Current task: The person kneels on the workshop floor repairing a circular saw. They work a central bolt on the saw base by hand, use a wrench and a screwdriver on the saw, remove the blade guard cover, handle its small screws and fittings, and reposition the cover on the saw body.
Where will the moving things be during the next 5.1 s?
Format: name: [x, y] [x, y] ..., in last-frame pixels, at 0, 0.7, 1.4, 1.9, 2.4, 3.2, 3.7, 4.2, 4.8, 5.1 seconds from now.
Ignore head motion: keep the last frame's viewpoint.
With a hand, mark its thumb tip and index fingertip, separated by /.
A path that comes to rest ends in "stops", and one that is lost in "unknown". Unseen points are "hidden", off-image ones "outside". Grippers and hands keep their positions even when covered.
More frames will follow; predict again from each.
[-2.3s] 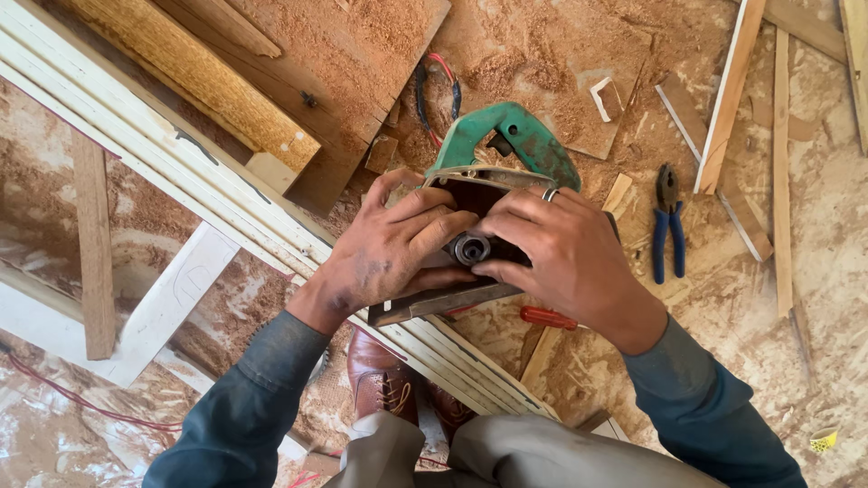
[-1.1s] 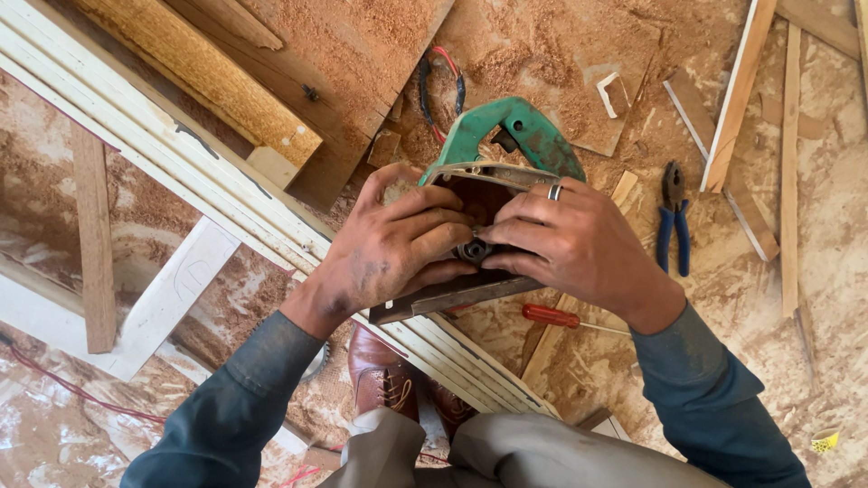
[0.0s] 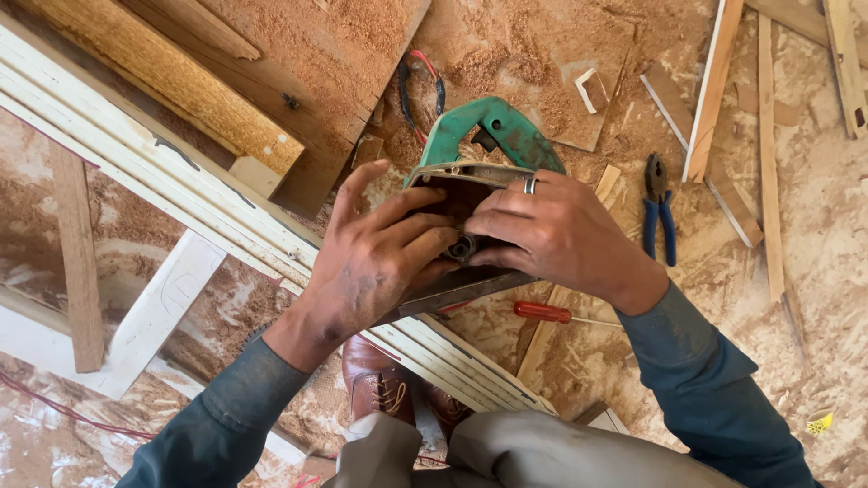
left hand: [449, 264]/[449, 236] [467, 272]/[460, 247] [444, 268]/[439, 233] [455, 266]/[425, 246] [461, 262]/[427, 235] [422, 276]/[456, 243] [445, 269]/[446, 241] [450, 271]/[442, 235] [457, 269]/[449, 231] [431, 277]/[465, 224]
right hand: [477, 265]/[471, 228] [486, 252]/[492, 228] [492, 240]/[499, 225] [482, 236]/[491, 221] [479, 232]/[488, 219] [479, 232]/[488, 219] [479, 233]/[488, 220] [485, 233]/[492, 220] stops

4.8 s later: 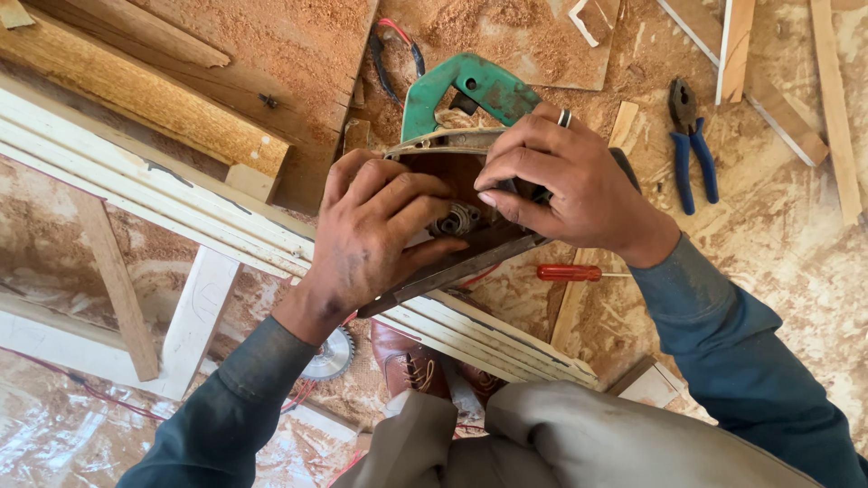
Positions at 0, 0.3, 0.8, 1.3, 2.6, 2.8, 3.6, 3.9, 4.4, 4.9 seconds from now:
left hand: [461, 244]/[446, 207] [437, 255]/[461, 197] [434, 260]/[466, 199] [443, 265]/[465, 195] [431, 236]/[465, 232] [461, 257]/[467, 198] [455, 254]/[467, 222] [466, 256]/[468, 193] [471, 250]/[460, 198] [460, 262]/[474, 203]

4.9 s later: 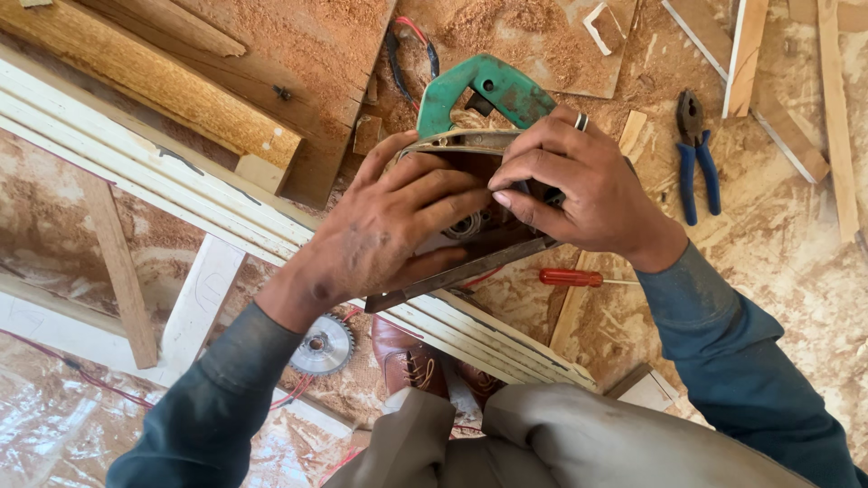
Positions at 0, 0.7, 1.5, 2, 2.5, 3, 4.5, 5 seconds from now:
left hand: [466, 261]/[482, 203] [467, 244]/[468, 200] [427, 253]/[459, 220] [449, 247]/[459, 203] [448, 251]/[458, 204] [454, 246]/[462, 205] [455, 251]/[464, 205] [459, 251]/[463, 221]

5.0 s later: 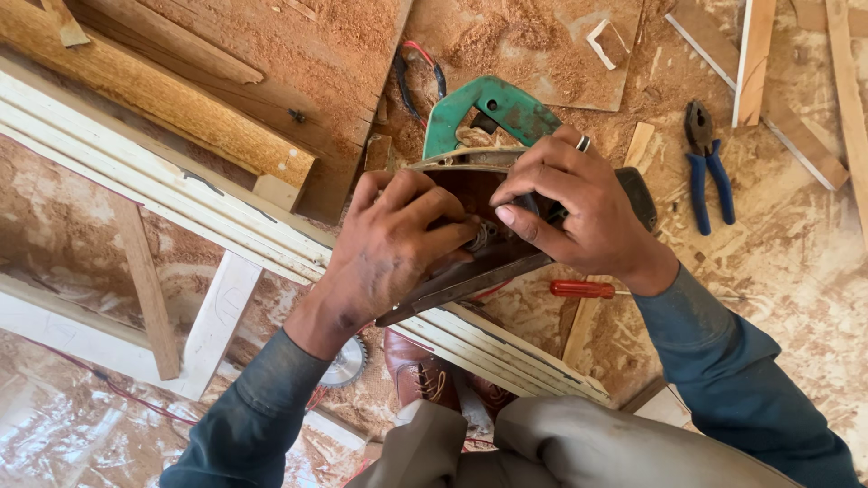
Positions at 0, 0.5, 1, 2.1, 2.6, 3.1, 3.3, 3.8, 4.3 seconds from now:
left hand: [466, 265]/[470, 236] [439, 247]/[445, 221] [451, 252]/[446, 228] [454, 227]/[450, 218] [455, 252]/[445, 230] [453, 242]/[447, 227] [450, 261]/[450, 216] [446, 264]/[452, 216] [450, 257]/[453, 223]
right hand: [501, 221]/[503, 205] [496, 248]/[495, 229] [494, 249]/[489, 233] [474, 261]/[501, 230] [489, 257]/[472, 220] [489, 256]/[492, 216] [489, 266]/[469, 227] [469, 267]/[478, 223] [501, 230]/[479, 238]

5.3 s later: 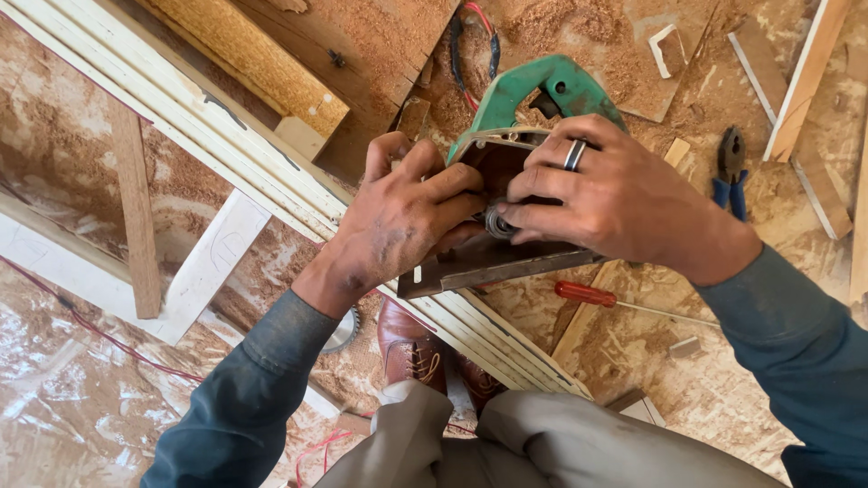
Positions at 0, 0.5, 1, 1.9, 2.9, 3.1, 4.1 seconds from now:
right hand: [523, 238]/[517, 219] [525, 246]/[511, 221] [522, 245]/[507, 222] [523, 254]/[497, 218] [528, 252]/[500, 224] [515, 242]/[514, 213] [539, 228]/[500, 225]

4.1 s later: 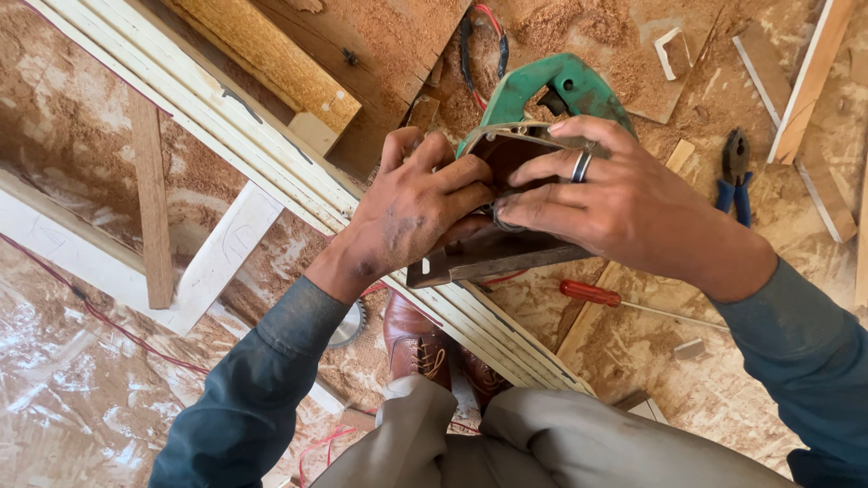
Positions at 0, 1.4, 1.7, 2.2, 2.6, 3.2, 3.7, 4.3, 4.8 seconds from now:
left hand: [478, 230]/[488, 197] [478, 230]/[489, 195] [478, 231]/[489, 196] [472, 227]/[485, 196] [487, 238]/[492, 193] [496, 243]/[496, 197] [473, 245]/[491, 194] [486, 232]/[511, 196] [469, 232]/[488, 210]
right hand: [545, 222]/[507, 219] [517, 239]/[504, 211] [531, 242]/[506, 197] [518, 247]/[493, 201] [531, 240]/[501, 204] [524, 241]/[509, 193] [509, 242]/[511, 189] [532, 263]/[512, 237] [543, 262]/[522, 240]

